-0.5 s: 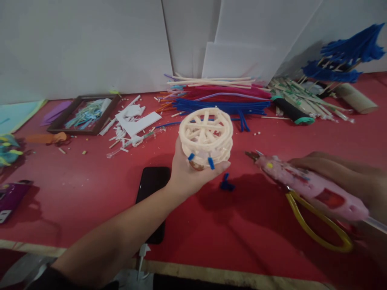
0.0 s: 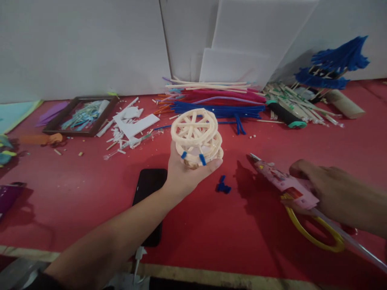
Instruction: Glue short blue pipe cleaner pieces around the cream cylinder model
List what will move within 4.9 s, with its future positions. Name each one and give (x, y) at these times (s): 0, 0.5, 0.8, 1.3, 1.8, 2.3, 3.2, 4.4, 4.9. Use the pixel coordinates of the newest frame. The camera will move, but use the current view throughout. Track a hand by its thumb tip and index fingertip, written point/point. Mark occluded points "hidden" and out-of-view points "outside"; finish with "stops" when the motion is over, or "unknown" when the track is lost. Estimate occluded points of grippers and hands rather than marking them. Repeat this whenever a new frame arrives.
cream pipe cleaner cylinder model: (197, 138) (195, 138) (196, 137) (201, 140) (203, 138) (204, 140) (230, 158) (233, 158) (233, 158)
pink hot glue gun: (287, 185) (286, 197) (286, 173) (272, 177) (314, 175) stops
scissors with red and yellow handles: (296, 213) (292, 201) (291, 163) (294, 150) stops
short blue pipe cleaner piece: (203, 160) (201, 158) (202, 158) (205, 158) (207, 158) (208, 160) (228, 185) stops
left hand: (224, 160)/(196, 128) (223, 158)/(194, 127) (224, 158)/(198, 130) (230, 162)/(205, 128) (227, 162)/(202, 134) (228, 164)/(203, 136) (241, 190)/(215, 141) (244, 196)/(216, 140) (245, 194)/(217, 142)
right hand: (283, 193)/(293, 182) (309, 200)/(302, 200) (301, 176)/(298, 175) (293, 175)/(273, 168) (232, 186)/(229, 190) (238, 184)/(230, 191) (254, 179)/(245, 181) (256, 181)/(261, 192) (257, 179)/(260, 193)

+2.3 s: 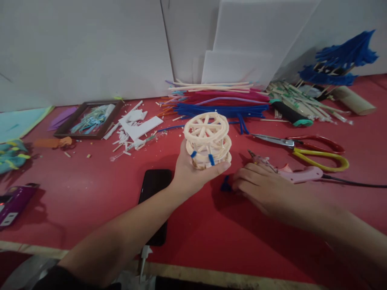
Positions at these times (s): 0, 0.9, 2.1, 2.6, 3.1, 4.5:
cream pipe cleaner cylinder model: (207, 140) (234, 157) (236, 158) (237, 157) (236, 157) (235, 154)
short blue pipe cleaner piece: (212, 160) (232, 184) (233, 185) (234, 186) (233, 185) (230, 183)
left hand: (231, 163)/(206, 136) (245, 190)/(218, 141) (249, 195)/(219, 139) (249, 193)/(220, 141) (250, 196)/(226, 143) (246, 195)/(224, 145)
right hand: (243, 183)/(234, 191) (258, 177)/(250, 180) (261, 179)/(265, 190) (261, 177)/(265, 191) (249, 179)/(254, 180) (254, 178)/(255, 179)

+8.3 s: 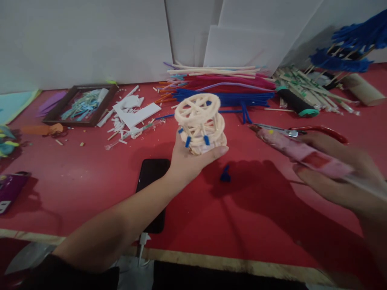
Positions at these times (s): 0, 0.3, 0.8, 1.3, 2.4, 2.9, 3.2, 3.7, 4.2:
cream pipe cleaner cylinder model: (200, 123) (198, 123) (203, 124) (202, 125) (217, 133) (237, 145) (239, 147) stops
pink hot glue gun: hidden (262, 164) (274, 172) stops
short blue pipe cleaner piece: (188, 142) (184, 139) (187, 140) (187, 139) (199, 152) (212, 164) stops
short blue pipe cleaner piece: (207, 140) (200, 136) (204, 139) (204, 138) (219, 156) (233, 172) stops
short blue pipe cleaner piece: hidden hidden hidden (233, 172) (251, 162) hidden hidden hidden hidden
left hand: (233, 147)/(214, 128) (232, 142)/(209, 126) (233, 145)/(204, 122) (233, 144)/(209, 126) (239, 161)/(206, 127) (237, 152)/(217, 133) (245, 181)/(216, 134) (246, 173)/(219, 134) (242, 183)/(218, 133)

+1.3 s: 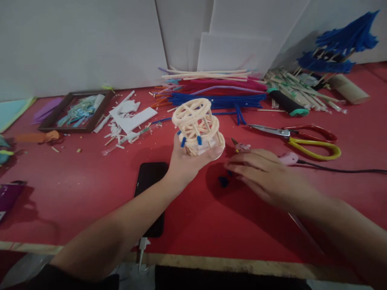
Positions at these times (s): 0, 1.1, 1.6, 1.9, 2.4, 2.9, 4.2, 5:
cream pipe cleaner cylinder model: (198, 128) (212, 135) (232, 146) (234, 148) (235, 147) (235, 148) (238, 149) (238, 150)
short blue pipe cleaner piece: (183, 142) (196, 155) (209, 166) (210, 166) (210, 165) (211, 166) (210, 163) (211, 162)
short blue pipe cleaner piece: (200, 140) (215, 158) (229, 172) stops
short blue pipe cleaner piece: (230, 172) (246, 162) hidden hidden hidden hidden (253, 173) (250, 173)
left hand: (228, 145)/(205, 129) (234, 162)/(202, 130) (232, 153)/(212, 135) (240, 181)/(212, 136) (241, 173)/(214, 136) (238, 183)/(213, 136) (245, 191)/(227, 137) (241, 188)/(228, 141)
right hand: (241, 173)/(224, 170) (246, 163)/(248, 169) (249, 164)/(250, 168) (249, 164)/(248, 169) (251, 163)/(252, 170) (248, 165)/(253, 170) (257, 173)/(250, 174) (256, 173)/(251, 181)

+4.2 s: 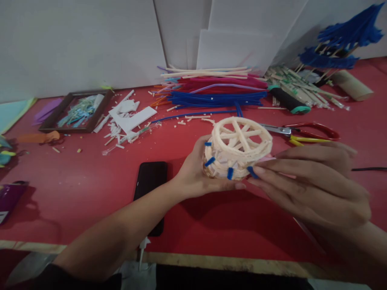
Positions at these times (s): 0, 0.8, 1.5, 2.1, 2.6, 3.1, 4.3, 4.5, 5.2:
cream pipe cleaner cylinder model: (238, 147) (238, 148) (237, 150) (230, 147) (215, 136) (210, 132) stops
pink hot glue gun: (260, 172) (260, 172) (260, 172) (260, 167) (260, 165) (304, 173) (294, 177) (295, 177) (290, 177)
short blue pipe cleaner piece: (210, 162) (210, 161) (206, 155) (199, 142) (189, 134) (183, 135) stops
short blue pipe cleaner piece: (230, 173) (231, 173) (221, 169) (202, 158) (192, 147) (191, 150) stops
short blue pipe cleaner piece: (252, 172) (249, 172) (244, 175) (214, 172) (206, 160) (207, 159) stops
left hand: (244, 190)/(226, 136) (241, 188)/(227, 140) (244, 193)/(240, 150) (249, 186)/(233, 142) (239, 161)/(223, 132) (228, 158)/(197, 121) (222, 159)/(199, 133) stops
right hand: (257, 171)/(250, 173) (256, 172)/(250, 180) (255, 165)/(261, 154) (253, 175)/(250, 176) (278, 162)/(260, 153) (273, 172)/(272, 165) (278, 172)/(275, 173) (276, 172)/(276, 173) (276, 173)/(276, 176)

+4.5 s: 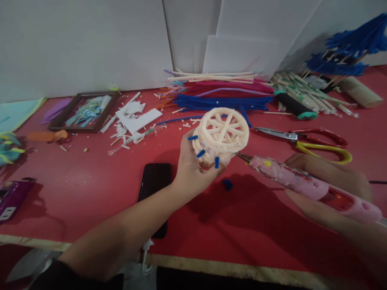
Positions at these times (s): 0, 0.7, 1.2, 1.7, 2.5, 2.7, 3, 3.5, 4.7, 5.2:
cream pipe cleaner cylinder model: (220, 137) (218, 136) (205, 130) (206, 130) (209, 131) (210, 132) (228, 140) (241, 150) (227, 140) (226, 140)
pink hot glue gun: (304, 184) (298, 183) (261, 169) (278, 166) stops
short blue pipe cleaner piece: (193, 138) (192, 137) (183, 133) (184, 133) (186, 134) (187, 134) (201, 141) (210, 146) (200, 140) (200, 140)
short blue pipe cleaner piece: (201, 153) (199, 153) (191, 145) (191, 145) (194, 146) (195, 146) (208, 157) (217, 164) (206, 155) (207, 155)
short blue pipe cleaner piece: (217, 162) (215, 161) (207, 151) (207, 151) (210, 152) (211, 153) (223, 166) (231, 176) (222, 165) (222, 164)
short blue pipe cleaner piece: hidden hidden hidden hidden hidden (230, 179) (250, 172) hidden (265, 164) hidden
left hand: (227, 161)/(205, 136) (227, 160)/(204, 135) (222, 151)/(199, 132) (226, 152)/(201, 135) (228, 153)/(201, 135) (229, 155)/(203, 135) (235, 166)/(210, 136) (234, 174)/(221, 138) (235, 168)/(211, 139) (234, 166)/(210, 139)
right hand: (284, 177)/(283, 179) (283, 179)/(283, 181) (283, 165)/(269, 161) (237, 183)/(232, 187) (232, 181)/(229, 185) (238, 179)/(233, 183) (253, 172)/(252, 178) (257, 171)/(259, 180) (258, 164)/(260, 166) (260, 165)/(258, 163)

